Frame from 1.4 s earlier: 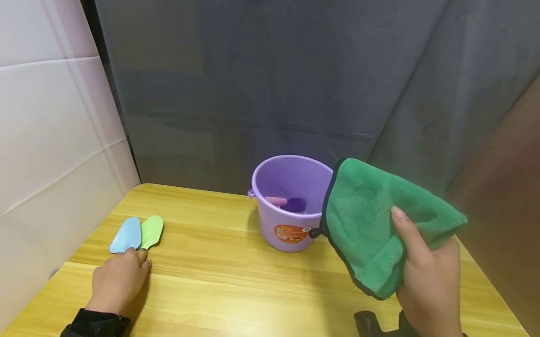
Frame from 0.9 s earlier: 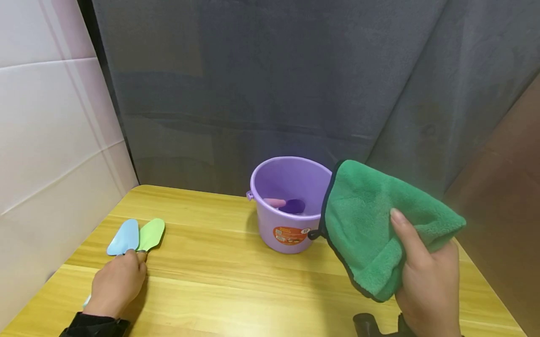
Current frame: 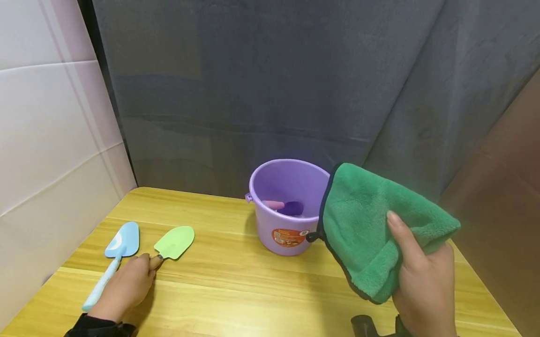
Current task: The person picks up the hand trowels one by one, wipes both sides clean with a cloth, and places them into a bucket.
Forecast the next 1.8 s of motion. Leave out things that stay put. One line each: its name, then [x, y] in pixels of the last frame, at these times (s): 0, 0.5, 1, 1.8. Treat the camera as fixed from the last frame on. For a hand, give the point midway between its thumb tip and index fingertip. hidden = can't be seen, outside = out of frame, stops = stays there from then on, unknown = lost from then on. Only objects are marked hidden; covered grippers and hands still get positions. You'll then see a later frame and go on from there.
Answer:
green trowel with wooden handle: [165, 252] [176, 243] [195, 229] [221, 221]
left hand: [159, 267] [169, 257] [197, 245] [226, 237]

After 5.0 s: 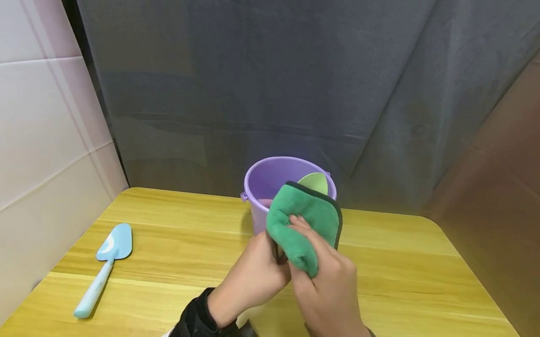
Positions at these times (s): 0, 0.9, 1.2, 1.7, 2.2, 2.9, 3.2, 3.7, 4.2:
green cloth with black trim: [305, 219] [321, 200] [330, 192] [330, 192] [309, 207] [304, 211] [313, 206] [332, 195] [364, 216]
green trowel with wooden handle: [311, 185] [290, 223] [297, 225] [301, 230] [309, 208] [321, 177] [313, 196] [300, 229] [312, 233]
left hand: [299, 254] [304, 252] [302, 262] [305, 265] [299, 245] [304, 243] [305, 244] [304, 264] [319, 264]
right hand: [296, 236] [307, 219] [320, 214] [328, 214] [303, 231] [294, 239] [299, 233] [324, 214] [375, 207]

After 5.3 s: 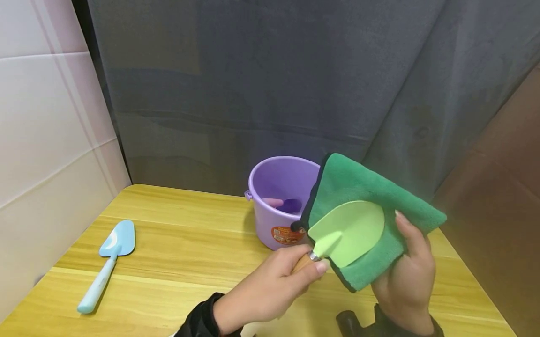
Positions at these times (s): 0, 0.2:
right hand: [404, 203] [417, 202]

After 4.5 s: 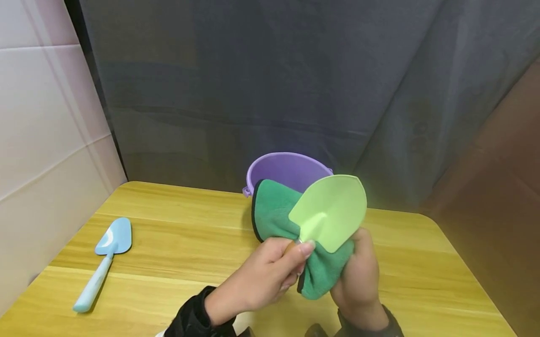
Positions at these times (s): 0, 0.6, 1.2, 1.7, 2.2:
green trowel with wooden handle: [314, 227] [320, 238] [324, 247] [325, 246] [313, 227]
left hand: [304, 263] [308, 273] [313, 279] [310, 279] [299, 264]

